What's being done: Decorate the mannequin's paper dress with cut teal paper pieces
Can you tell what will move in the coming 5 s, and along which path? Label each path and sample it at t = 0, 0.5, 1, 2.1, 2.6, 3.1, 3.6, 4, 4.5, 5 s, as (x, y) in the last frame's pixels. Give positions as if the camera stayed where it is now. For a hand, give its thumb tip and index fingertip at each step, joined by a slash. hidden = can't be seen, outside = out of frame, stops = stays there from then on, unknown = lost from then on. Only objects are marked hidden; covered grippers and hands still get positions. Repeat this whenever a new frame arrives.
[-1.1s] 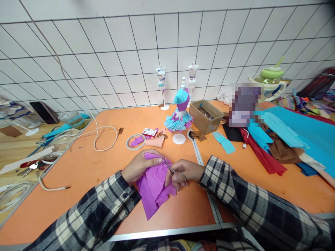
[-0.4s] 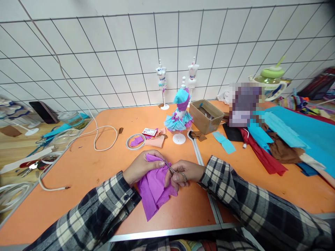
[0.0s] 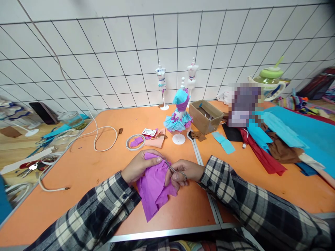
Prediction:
purple paper sheet: (154, 186) (151, 182) (153, 181) (162, 180) (159, 155) (166, 165) (167, 160) (161, 156) (163, 159) (164, 161)
small metal scissors: (172, 170) (185, 146) (172, 168) (185, 149) (190, 146) (189, 148) (181, 158) (183, 156) (175, 172) (175, 176)
left hand: (163, 160)/(163, 159) (156, 148)/(159, 151) (148, 144)/(151, 143) (155, 154)/(170, 152) (145, 157)/(147, 148) (162, 160)/(162, 149) (165, 152)/(163, 153) (162, 151)/(162, 151) (161, 161)/(168, 150) (165, 162)/(171, 150)
right hand: (172, 178)/(166, 186) (173, 154)/(174, 153) (164, 182)/(171, 169) (171, 157)/(182, 150) (181, 155)/(186, 148) (190, 152)/(186, 147) (180, 163)/(178, 156) (172, 167)/(173, 162) (170, 175)/(166, 189) (166, 184)/(170, 193)

